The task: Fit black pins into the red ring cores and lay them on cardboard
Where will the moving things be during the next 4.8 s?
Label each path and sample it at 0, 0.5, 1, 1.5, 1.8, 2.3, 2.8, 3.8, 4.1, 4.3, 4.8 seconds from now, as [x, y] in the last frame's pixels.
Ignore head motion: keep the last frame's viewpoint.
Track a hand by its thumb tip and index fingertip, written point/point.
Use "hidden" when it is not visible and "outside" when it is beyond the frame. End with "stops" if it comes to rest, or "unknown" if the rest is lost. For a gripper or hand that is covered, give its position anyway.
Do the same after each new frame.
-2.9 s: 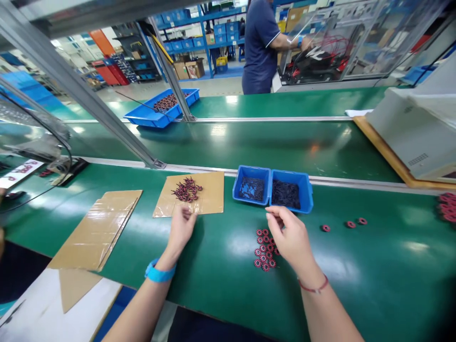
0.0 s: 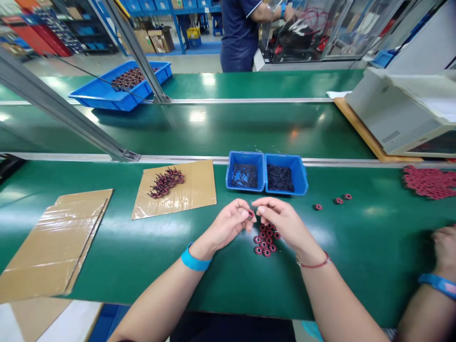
red ring core with wire leads: [252, 214] [247, 209] [247, 214] [245, 213] [249, 216] [248, 215] [241, 204] [244, 206] [244, 206] [251, 210] [255, 215]
left hand: [250, 211]/[248, 210] [245, 205]/[244, 206] [248, 206]/[248, 215] [248, 205]/[250, 213] [250, 206]/[249, 217] [250, 204]/[250, 214] [242, 199]/[244, 201] [248, 205]/[245, 200] [250, 207]/[246, 202] [254, 210]/[249, 206] [257, 217]/[254, 214]
right hand: [258, 208]/[253, 206] [268, 200]/[268, 202] [253, 212]/[248, 213] [262, 206]/[261, 211] [255, 212]/[248, 212] [256, 208]/[255, 214] [273, 177]/[270, 177] [270, 175]/[272, 171] [278, 183]/[271, 179] [279, 201]/[276, 198] [269, 208]/[270, 208]

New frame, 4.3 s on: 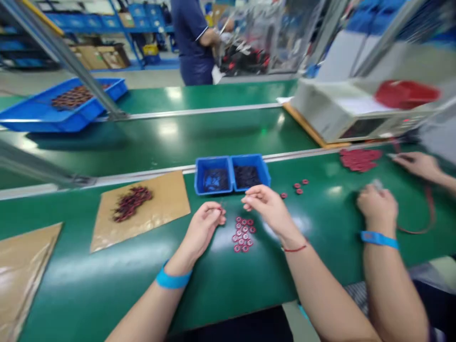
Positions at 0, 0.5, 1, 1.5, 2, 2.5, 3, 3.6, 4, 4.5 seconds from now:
red ring core with wire leads: [220, 212] [225, 216] [226, 216] [227, 216] [226, 215] [222, 214] [225, 216] [225, 217] [226, 216] [208, 208]
left hand: [221, 211]/[218, 209] [226, 217]/[225, 215] [227, 217]/[226, 215] [227, 217]/[225, 215] [228, 217]/[224, 215] [228, 217]/[224, 214] [225, 212]/[227, 210] [225, 217]/[223, 214] [225, 215]/[228, 213] [203, 203]/[210, 202]
right hand: [243, 197]/[241, 195] [235, 206]/[237, 206] [234, 208]/[235, 208] [230, 211]/[231, 214] [232, 213]/[229, 215] [231, 209]/[227, 214] [228, 215]/[220, 213] [232, 212]/[232, 216] [231, 214]/[230, 216] [214, 186]/[212, 187]

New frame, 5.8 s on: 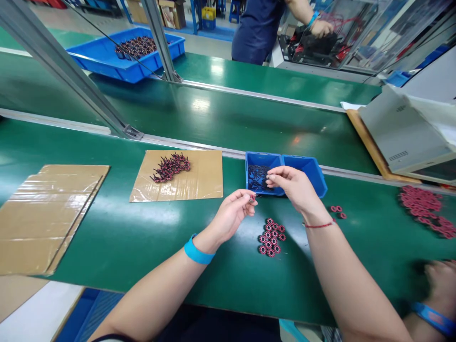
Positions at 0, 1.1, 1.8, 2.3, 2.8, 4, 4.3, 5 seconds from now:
red ring core with wire leads: [253, 197] [260, 204] [261, 208] [261, 207] [246, 190] [258, 205] [259, 206] [243, 186]
thin black pin: [266, 181] [265, 202] [269, 203] [266, 202] hidden [265, 203] [264, 203] [244, 182]
left hand: [251, 195]/[254, 196] [259, 199]/[260, 203] [262, 202]/[266, 208] [261, 201]/[264, 206] [243, 188]/[245, 189] [257, 199]/[261, 205] [258, 199]/[261, 206] [244, 189]/[244, 186]
right hand: [266, 176]/[267, 175] [273, 199]/[271, 190] [275, 196]/[276, 196] [274, 193]/[272, 193] [265, 206]/[262, 208] [273, 195]/[273, 195] [272, 196]/[272, 196] [257, 180]/[254, 182]

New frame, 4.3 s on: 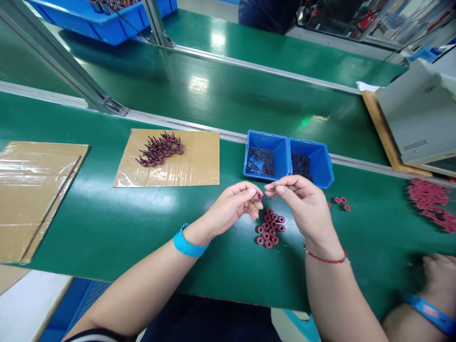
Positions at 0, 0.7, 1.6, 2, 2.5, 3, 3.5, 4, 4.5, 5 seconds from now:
red ring core with wire leads: [259, 196] [242, 173] [259, 190] [259, 193] [259, 192] [204, 158] hidden hidden hidden hidden
thin black pin: [265, 193] [243, 168] hidden hidden hidden hidden hidden hidden hidden hidden
thin black pin: hidden hidden [268, 187] [266, 188] [268, 189] [213, 155] hidden hidden hidden hidden
left hand: [258, 188]/[261, 196] [243, 177]/[243, 173] [261, 194]/[255, 188] [263, 195]/[256, 189] [262, 195]/[257, 187] [212, 163]/[213, 157] [175, 161]/[161, 145] [254, 234]/[260, 225] [268, 210]/[266, 200] [270, 210]/[266, 199]
right hand: [275, 186]/[275, 186] [258, 167]/[254, 169] [276, 182]/[276, 182] [274, 185]/[273, 185] [276, 186]/[271, 178] [284, 176]/[279, 171] [293, 175]/[288, 169] [283, 170]/[277, 170] [287, 178]/[277, 177] [272, 202]/[260, 206]

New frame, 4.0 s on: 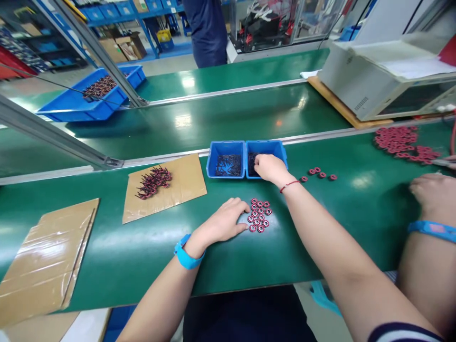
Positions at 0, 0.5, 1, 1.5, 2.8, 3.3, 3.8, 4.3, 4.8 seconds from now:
left hand: [247, 225]/[250, 216] [241, 198]/[240, 191] [240, 195]/[238, 189] [241, 197]/[232, 189] [234, 188]/[234, 190] [238, 191]/[239, 194] [237, 190]/[238, 194] [236, 188]/[238, 193] [232, 185]/[237, 188]
right hand: [257, 164]/[254, 166] [256, 169]/[251, 171] [246, 191]/[239, 197] [242, 186]/[246, 185] [253, 184]/[249, 178] [240, 194]/[240, 195] [240, 193]/[243, 195] [244, 183]/[249, 186] [239, 190]/[241, 191]

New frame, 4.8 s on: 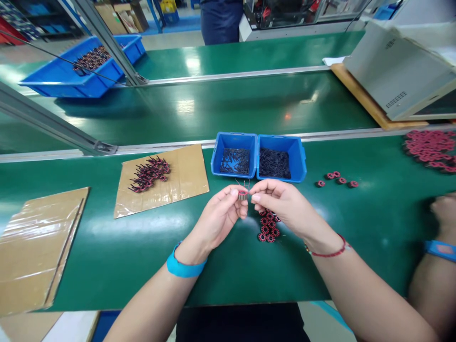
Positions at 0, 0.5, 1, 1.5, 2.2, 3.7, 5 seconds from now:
left hand: [241, 189]/[246, 192] [252, 199]/[250, 190] [252, 200]/[249, 191] [250, 198]/[249, 190] [254, 202]/[251, 198] [252, 204]/[248, 189] [247, 201]/[245, 194]
right hand: [250, 197]/[251, 196] [250, 196]/[254, 198] [251, 197]/[253, 200] [253, 198]/[253, 201] [256, 197]/[256, 204] [253, 196]/[251, 191] [258, 190]/[259, 190]

